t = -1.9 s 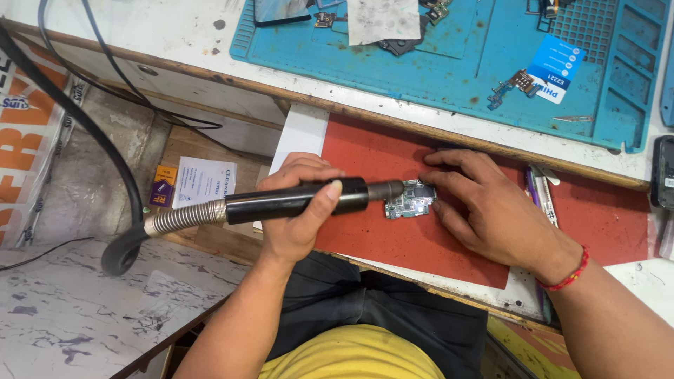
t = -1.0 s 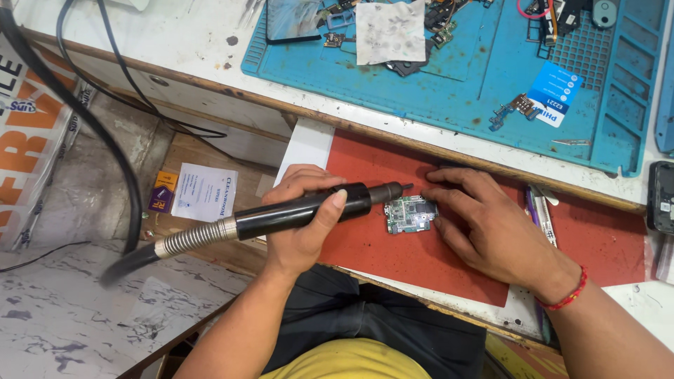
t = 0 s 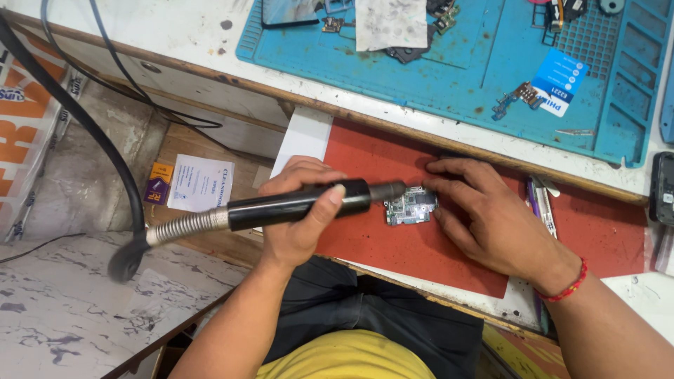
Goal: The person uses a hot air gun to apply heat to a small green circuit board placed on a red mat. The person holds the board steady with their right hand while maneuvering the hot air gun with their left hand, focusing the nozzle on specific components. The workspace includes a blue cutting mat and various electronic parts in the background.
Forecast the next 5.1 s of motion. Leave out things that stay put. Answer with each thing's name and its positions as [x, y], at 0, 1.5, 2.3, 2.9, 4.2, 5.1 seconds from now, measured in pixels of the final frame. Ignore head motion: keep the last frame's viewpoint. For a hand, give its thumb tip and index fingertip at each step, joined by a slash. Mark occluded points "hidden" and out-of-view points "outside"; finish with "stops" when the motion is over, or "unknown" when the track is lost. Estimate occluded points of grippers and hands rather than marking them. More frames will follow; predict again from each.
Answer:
black hot air gun with hose: [298, 205] [304, 212] [311, 216] [299, 206] stops
left hand: [341, 191]/[339, 181] [351, 203]/[348, 189] [355, 210]/[350, 193] [342, 191]/[337, 178] stops

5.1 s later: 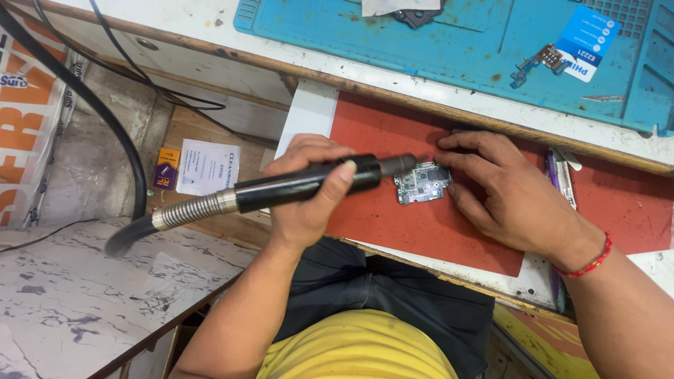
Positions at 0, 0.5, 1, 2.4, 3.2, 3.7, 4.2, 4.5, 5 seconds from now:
black hot air gun with hose: [306, 184] [308, 184] [315, 189] [317, 197] [316, 197] [319, 196] [314, 192] [309, 184] [308, 177]
left hand: [351, 168]/[348, 157] [353, 167]/[348, 154] [364, 181]/[360, 167] [365, 191]/[362, 174] [359, 183]/[358, 172] [363, 183]/[360, 169] [355, 176]/[351, 164] [357, 176]/[353, 164] [359, 173]/[355, 156]

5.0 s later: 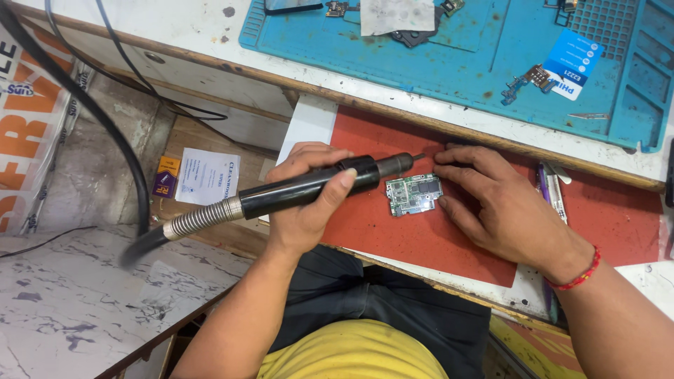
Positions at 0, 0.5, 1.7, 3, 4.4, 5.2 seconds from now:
black hot air gun with hose: [307, 188] [307, 193] [320, 206] [303, 193] [313, 205] [317, 204]
left hand: [357, 185]/[353, 168] [355, 185]/[350, 169] [363, 196]/[360, 182] [350, 182]/[347, 170] [355, 192]/[353, 181] [361, 194]/[358, 180]

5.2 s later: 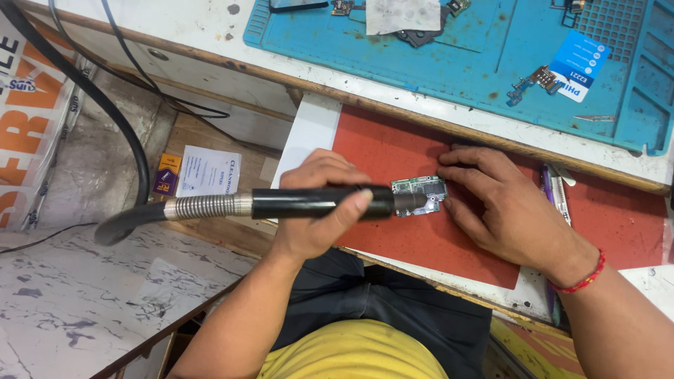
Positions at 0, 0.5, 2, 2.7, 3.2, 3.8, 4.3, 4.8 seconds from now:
black hot air gun with hose: [320, 203] [318, 204] [319, 205] [319, 204] [319, 206] [308, 191] [315, 196] [321, 203]
left hand: [364, 194]/[361, 180] [361, 192]/[358, 177] [362, 194]/[358, 181] [360, 193]/[357, 181] [362, 194]/[357, 180] [351, 180]/[348, 168] [356, 186]/[353, 173] [362, 195]/[359, 183]

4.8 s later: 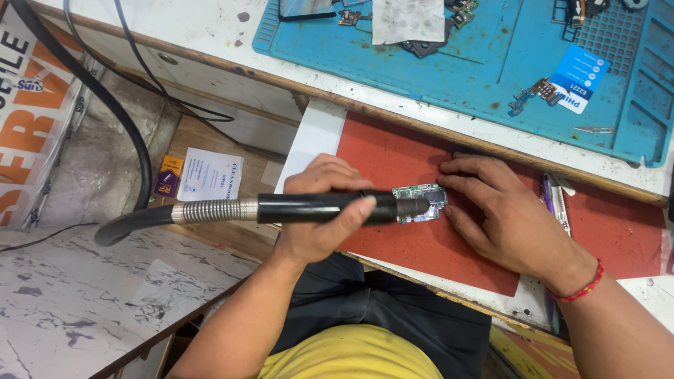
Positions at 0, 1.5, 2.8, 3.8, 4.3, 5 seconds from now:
black hot air gun with hose: [325, 207] [325, 207] [315, 195] [315, 201] [306, 200] [307, 198]
left hand: [365, 200]/[362, 188] [367, 197]/[362, 183] [361, 188]/[356, 176] [363, 198]/[359, 184] [352, 191]/[350, 181] [350, 188]/[349, 178]

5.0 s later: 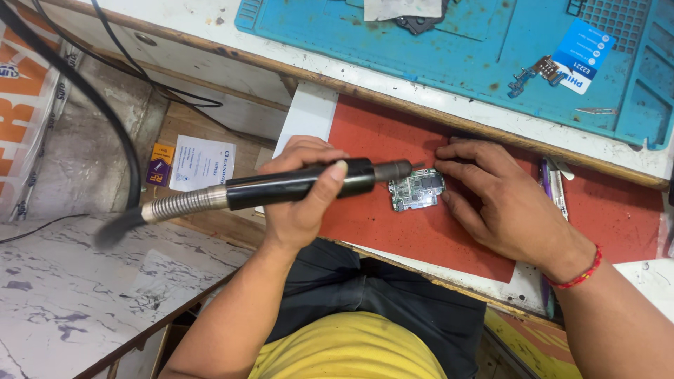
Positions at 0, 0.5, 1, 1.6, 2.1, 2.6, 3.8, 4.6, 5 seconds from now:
black hot air gun with hose: [299, 185] [300, 187] [299, 185] [302, 184] [301, 187] [297, 184] [304, 186] [302, 187] [314, 197]
left hand: [343, 174]/[342, 164] [344, 175]/[342, 164] [344, 171]/[341, 160] [350, 176]/[349, 164] [348, 180]/[348, 171] [347, 174]/[346, 163] [347, 176]/[347, 165] [348, 176]/[347, 167] [358, 186]/[354, 176]

